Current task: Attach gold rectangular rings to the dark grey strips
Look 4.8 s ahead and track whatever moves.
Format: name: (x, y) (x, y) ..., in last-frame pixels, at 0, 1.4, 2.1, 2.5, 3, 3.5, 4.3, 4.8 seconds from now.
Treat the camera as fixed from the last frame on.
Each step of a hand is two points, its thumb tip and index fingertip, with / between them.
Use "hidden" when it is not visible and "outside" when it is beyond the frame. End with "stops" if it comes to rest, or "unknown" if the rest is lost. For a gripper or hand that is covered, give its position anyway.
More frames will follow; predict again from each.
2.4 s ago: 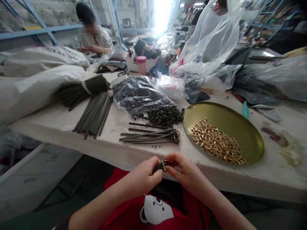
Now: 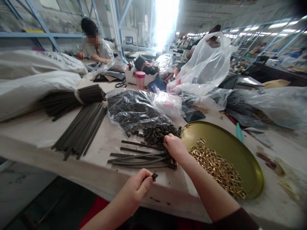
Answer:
dark grey strip: (153, 177) (150, 184) (150, 199) (149, 206) stops
gold rectangular ring: (155, 176) (153, 181) (155, 192) (158, 203) (161, 198) (161, 200) (163, 200) (159, 206)
small dark grey loop: hidden (160, 181) (156, 197) (154, 205) (156, 200) (155, 203) (157, 202) (156, 204)
left hand: (154, 177)/(151, 186) (152, 188)/(160, 177) (159, 209)/(156, 175) (149, 213)/(154, 175) (153, 205)/(155, 181) (149, 208)/(158, 183) (154, 207)/(158, 178) (153, 209)/(158, 179)
right hand: (166, 143)/(165, 145) (157, 183)/(155, 182) (156, 195)/(148, 186) (155, 210)/(153, 199) (156, 203)/(159, 193) (153, 213)/(152, 200) (163, 192)/(157, 201) (162, 198)/(159, 201)

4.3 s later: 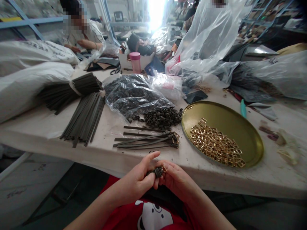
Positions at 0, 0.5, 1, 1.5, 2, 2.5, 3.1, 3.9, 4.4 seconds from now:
dark grey strip: (153, 172) (152, 174) (154, 182) (159, 188) (155, 180) (157, 184) (160, 188) (157, 158) (158, 134)
gold rectangular ring: (164, 170) (161, 175) (164, 180) (167, 183) (169, 177) (172, 183) hidden hidden hidden
small dark grey loop: (159, 172) (158, 174) (160, 181) (160, 180) (159, 179) (161, 184) (162, 188) (163, 158) hidden
bunch of grey strips with gold rings: (148, 140) (148, 140) (148, 140) (148, 140) (148, 140) (148, 140) (148, 140) (148, 140) (154, 137)
left hand: (156, 175)/(159, 154) (155, 178)/(159, 155) (157, 187)/(160, 161) (162, 191)/(165, 166) (155, 181)/(158, 176) (159, 188)/(158, 183) (161, 191)/(160, 199) (159, 164)/(161, 164) (145, 142)/(148, 131)
right hand: (163, 164)/(158, 172) (162, 168)/(160, 171) (157, 187)/(158, 175) (161, 189)/(163, 188) (162, 177)/(163, 177) (162, 181)/(165, 184) (164, 191)/(161, 188) (162, 163)/(158, 155) (169, 145)/(174, 133)

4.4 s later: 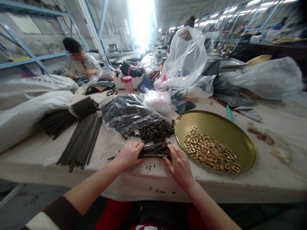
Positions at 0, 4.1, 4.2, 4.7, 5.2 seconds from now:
dark grey strip: hidden (97, 143) (120, 164) (157, 189) (159, 188)
left hand: (141, 157)/(143, 146) (97, 145)/(100, 143) (112, 170)/(116, 168) (156, 200)/(157, 193) (163, 192)/(160, 188)
right hand: (165, 158)/(167, 145) (158, 168)/(156, 165) (165, 163)/(160, 161) (165, 169)/(162, 168) (161, 172)/(162, 173)

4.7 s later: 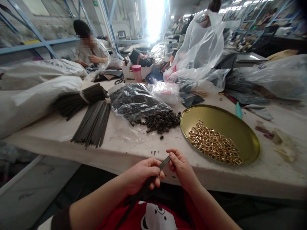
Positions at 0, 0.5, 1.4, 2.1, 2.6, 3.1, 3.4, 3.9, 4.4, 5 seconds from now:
dark grey strip: (161, 167) (163, 167) (156, 167) (152, 159) (148, 149) (154, 153) stops
small dark grey loop: (162, 137) (162, 137) (162, 137) (162, 137) (160, 138) (161, 154) (161, 159) (160, 160) stops
left hand: (160, 175)/(161, 170) (167, 168)/(164, 166) (156, 172)/(157, 169) (153, 155)/(156, 162) (149, 152)/(147, 156) (157, 156)/(158, 159) (162, 157)/(160, 162) (157, 161)/(156, 163) (159, 160)/(158, 162) (161, 162)/(160, 163)
right hand: (169, 152)/(166, 152) (165, 155)/(165, 157) (169, 161)/(169, 171) (162, 148)/(162, 153) (160, 138)/(159, 140) (161, 150)/(158, 151) (161, 156)/(162, 159) (162, 162)/(160, 162) (161, 161)/(161, 158) (163, 165)/(158, 160)

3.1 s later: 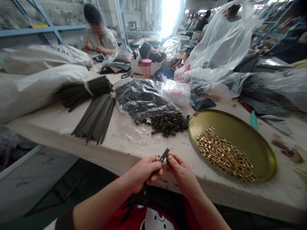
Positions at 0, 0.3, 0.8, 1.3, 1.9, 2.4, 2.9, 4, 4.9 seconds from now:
dark grey strip: (161, 160) (160, 160) (161, 162) (160, 162) (160, 162) (160, 162) (161, 158) (162, 187) (163, 187)
small dark grey loop: (167, 160) (168, 168) (166, 168) (168, 168) (167, 171) (168, 173) (172, 170) (170, 180) (166, 185)
left hand: (164, 164)/(164, 166) (170, 166)/(167, 170) (163, 169)/(162, 170) (166, 168)/(164, 170) (169, 172)/(167, 172) (169, 174)/(165, 175) (163, 162)/(166, 170) (157, 195)/(171, 197) (163, 189)/(163, 201)
right hand: (168, 157)/(164, 156) (170, 165)/(169, 167) (169, 171)/(166, 170) (168, 170)/(167, 165) (170, 175)/(165, 169) (170, 173)/(166, 172) (173, 170)/(172, 170) (171, 178)/(170, 179) (167, 187)/(165, 184)

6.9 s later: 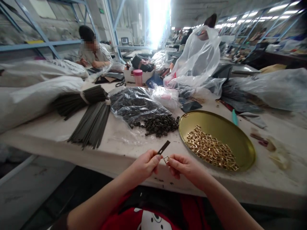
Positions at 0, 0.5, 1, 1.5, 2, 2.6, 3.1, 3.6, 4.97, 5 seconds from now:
dark grey strip: (161, 151) (154, 149) (160, 156) (157, 156) (157, 159) (156, 156) (158, 159) (156, 155) (157, 161) (157, 162)
gold rectangular ring: (166, 160) (160, 160) (158, 160) (162, 164) (160, 165) (159, 163) (159, 164) (160, 161) (155, 164) (155, 165)
left hand: (161, 157)/(161, 162) (157, 156)/(154, 164) (158, 159)/(157, 164) (158, 161)/(157, 166) (158, 165)/(155, 169) (157, 162)/(154, 167) (158, 165)/(156, 169) (159, 163)/(159, 167) (154, 166)/(156, 169) (154, 168)/(156, 169)
right hand: (167, 160)/(171, 169) (161, 163)/(164, 163) (160, 158)/(157, 159) (163, 162)/(160, 154) (160, 162)/(157, 159) (163, 166)/(160, 167) (161, 165)/(161, 167) (162, 160)/(161, 162) (158, 163)/(157, 161) (157, 164)/(157, 162)

